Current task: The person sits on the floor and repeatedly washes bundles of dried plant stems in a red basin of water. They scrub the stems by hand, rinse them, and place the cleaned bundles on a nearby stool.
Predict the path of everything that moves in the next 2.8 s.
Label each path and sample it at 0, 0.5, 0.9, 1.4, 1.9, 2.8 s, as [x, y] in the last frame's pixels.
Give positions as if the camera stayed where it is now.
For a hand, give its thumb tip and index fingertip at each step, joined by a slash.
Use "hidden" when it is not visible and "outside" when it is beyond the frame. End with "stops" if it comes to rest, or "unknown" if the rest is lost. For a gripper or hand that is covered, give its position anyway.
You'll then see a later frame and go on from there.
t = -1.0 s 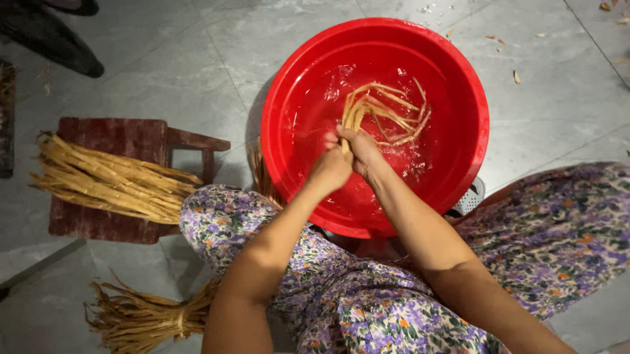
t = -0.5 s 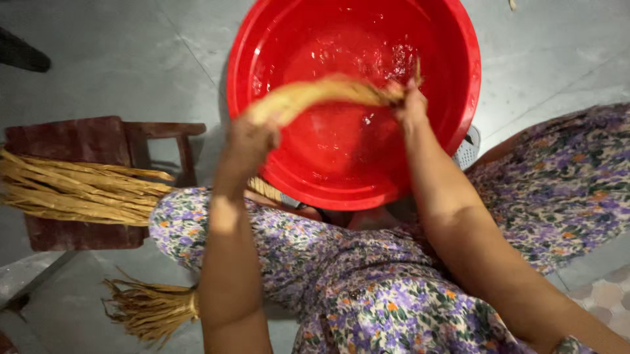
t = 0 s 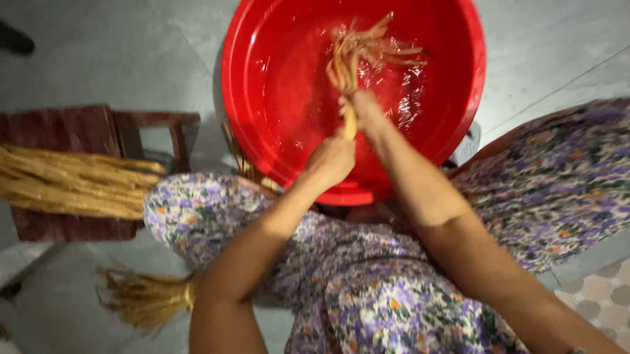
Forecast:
small bundle of wet yellow plant stems: [348, 84] [334, 50] [337, 68] [329, 65] [386, 86] [370, 112]
left hand: [350, 142]/[343, 139] [322, 95]/[324, 79] [341, 116]/[344, 105] [357, 123]/[363, 120] [379, 134]/[370, 139] [336, 159]/[337, 149]
right hand: [344, 88]/[336, 89] [407, 67]/[398, 60] [344, 116]/[338, 114] [350, 106]/[352, 105] [383, 52]/[367, 51] [417, 42]/[402, 40]

